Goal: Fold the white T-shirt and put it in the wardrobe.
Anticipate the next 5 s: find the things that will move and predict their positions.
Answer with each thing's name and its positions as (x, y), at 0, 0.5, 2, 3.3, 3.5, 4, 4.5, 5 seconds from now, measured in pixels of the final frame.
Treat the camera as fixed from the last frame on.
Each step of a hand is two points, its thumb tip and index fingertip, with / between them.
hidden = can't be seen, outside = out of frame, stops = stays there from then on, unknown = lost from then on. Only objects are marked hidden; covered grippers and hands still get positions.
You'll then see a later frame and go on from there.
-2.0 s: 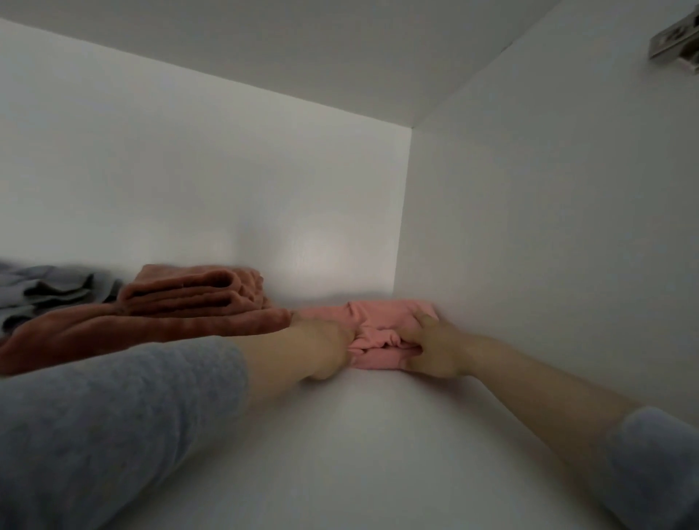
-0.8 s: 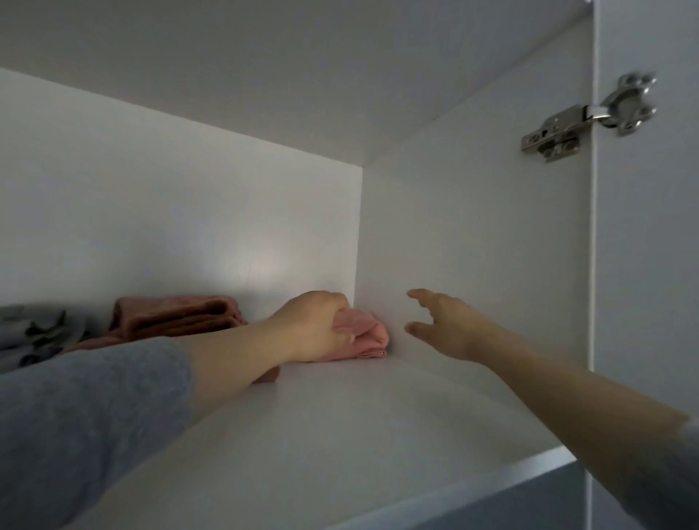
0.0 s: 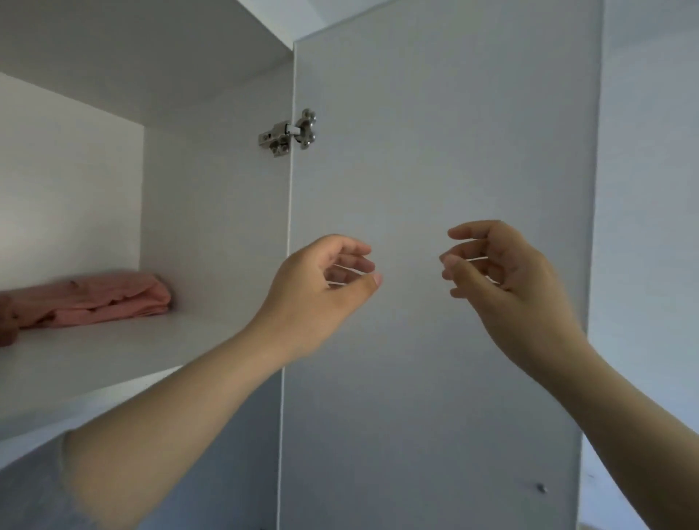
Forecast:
left hand: (377, 273)/(372, 251) (585, 285)/(577, 257) unknown
right hand: (450, 256)/(446, 235) (698, 285)/(695, 258) unknown

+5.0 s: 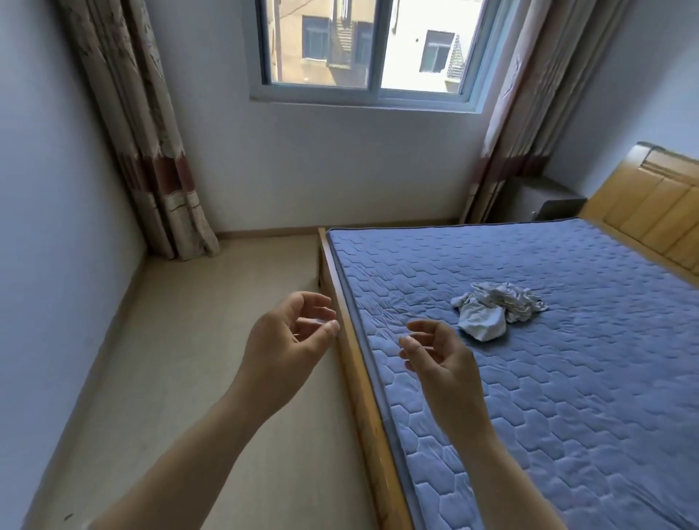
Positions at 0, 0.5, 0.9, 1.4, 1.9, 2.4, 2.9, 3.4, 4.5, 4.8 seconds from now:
white T-shirt: (494, 307) (494, 307) (494, 307) (494, 307) (494, 307) (494, 307) (494, 307) (491, 313) (494, 262) (502, 238)
left hand: (334, 325)/(332, 307) (344, 253)/(346, 241) (362, 215)/(364, 204) (371, 193)/(373, 186) (409, 209)/(413, 204) (432, 240)/(436, 237) (436, 272)/(438, 272) (439, 284)/(441, 284) (480, 241)/(494, 228) (493, 202)/(507, 190)
right hand: (404, 339)/(406, 331) (399, 277)/(401, 271) (401, 237)/(403, 233) (395, 218)/(396, 214) (437, 233)/(437, 229) (459, 269)/(459, 267) (458, 311)/(460, 315) (467, 321)/(467, 320) (505, 212)/(503, 215) (526, 157)/(521, 160)

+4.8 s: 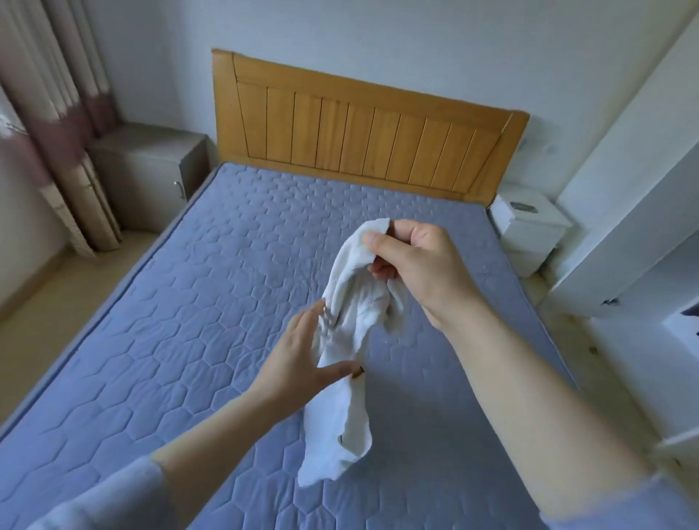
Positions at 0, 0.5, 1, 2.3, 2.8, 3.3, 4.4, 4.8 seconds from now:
white T-shirt: (344, 350) (319, 350) (299, 332) (397, 330) (414, 311) (370, 387) (396, 364) (419, 432)
left hand: (359, 366)/(331, 301) (329, 257)/(326, 284) (323, 140)/(345, 167) (402, 290)/(362, 258) (317, 260)/(310, 272) (284, 238)/(288, 252) (353, 222)/(264, 255) (212, 379)/(135, 396)
right hand: (368, 238)/(361, 250) (418, 96)/(408, 132) (398, 199)/(387, 167) outside/(425, 1) outside/(560, 21) (548, 173)/(510, 206) (692, 136)/outside outside

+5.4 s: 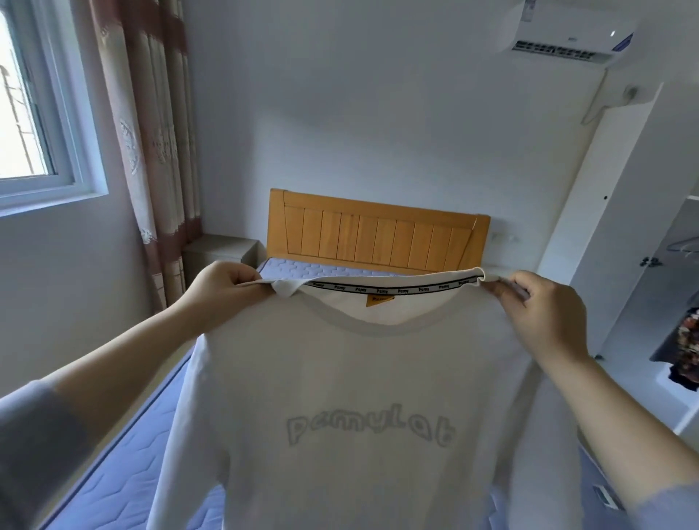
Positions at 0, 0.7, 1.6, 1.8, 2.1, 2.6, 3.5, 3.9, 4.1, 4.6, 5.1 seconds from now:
white T-shirt: (369, 426) (341, 433) (333, 420) (330, 434) (329, 440) (321, 424) (328, 441) (316, 425) (307, 421) (283, 435) (305, 422)
left hand: (277, 285)/(249, 303) (279, 352)/(264, 367) (300, 370)/(291, 376) (299, 388)/(295, 387) (288, 402)/(282, 400) (279, 405)/(282, 405) (290, 421)/(284, 421) (276, 412)/(273, 414) (259, 422)/(253, 422) (226, 447)/(217, 452) (235, 443)/(225, 448)
right hand: (483, 279)/(518, 306) (408, 350)/(417, 357) (376, 372)/(379, 378) (373, 389)/(374, 389) (357, 410)/(360, 399) (302, 398)/(295, 387) (313, 427)/(312, 426) (290, 405)/(291, 406) (276, 390)/(276, 391) (236, 408)/(232, 409) (270, 419)/(264, 416)

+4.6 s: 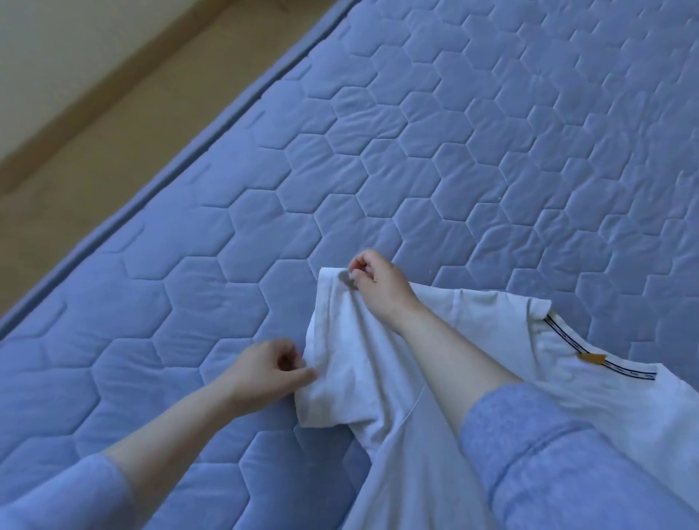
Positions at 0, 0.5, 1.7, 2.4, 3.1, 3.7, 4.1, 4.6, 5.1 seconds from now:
white T-shirt: (464, 448) (545, 464) (548, 521) (481, 487) (427, 451) (518, 500) outside (549, 525) (553, 519)
left hand: (313, 371)/(291, 374) (336, 371)/(312, 368) (305, 422)/(287, 436) (308, 427)/(293, 400) (288, 370)/(276, 384) (297, 409)/(305, 395) (362, 487)/(391, 476) (445, 525)/(446, 501) (442, 470)/(447, 459)
right hand: (357, 273)/(348, 274) (432, 354)/(421, 345) (378, 473)/(378, 474) (364, 302)/(371, 282) (331, 248)/(328, 256) (389, 257)/(409, 275) (507, 335)/(511, 310) (530, 403)/(534, 388) (568, 417)/(569, 401)

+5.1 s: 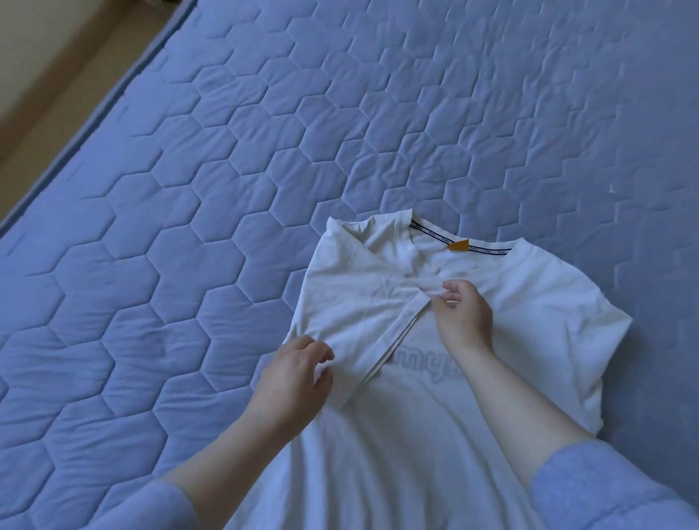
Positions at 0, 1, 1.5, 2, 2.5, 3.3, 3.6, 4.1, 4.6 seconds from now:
white T-shirt: (431, 377) (474, 376) (511, 376) (502, 399) (550, 411) (557, 423) (566, 417) (554, 423) (582, 433)
left hand: (328, 361)/(334, 354) (604, 300)/(612, 278) (618, 283)/(613, 284) (673, 365)/(659, 342) outside/(680, 362) outside outside (693, 375)/(677, 377) outside
right hand: (440, 296)/(443, 285) (601, 330)/(615, 332) (672, 342)/outside (680, 404)/(657, 402) (613, 434)/(616, 449) (657, 481)/(698, 514) (693, 515)/outside (679, 525)/outside outside

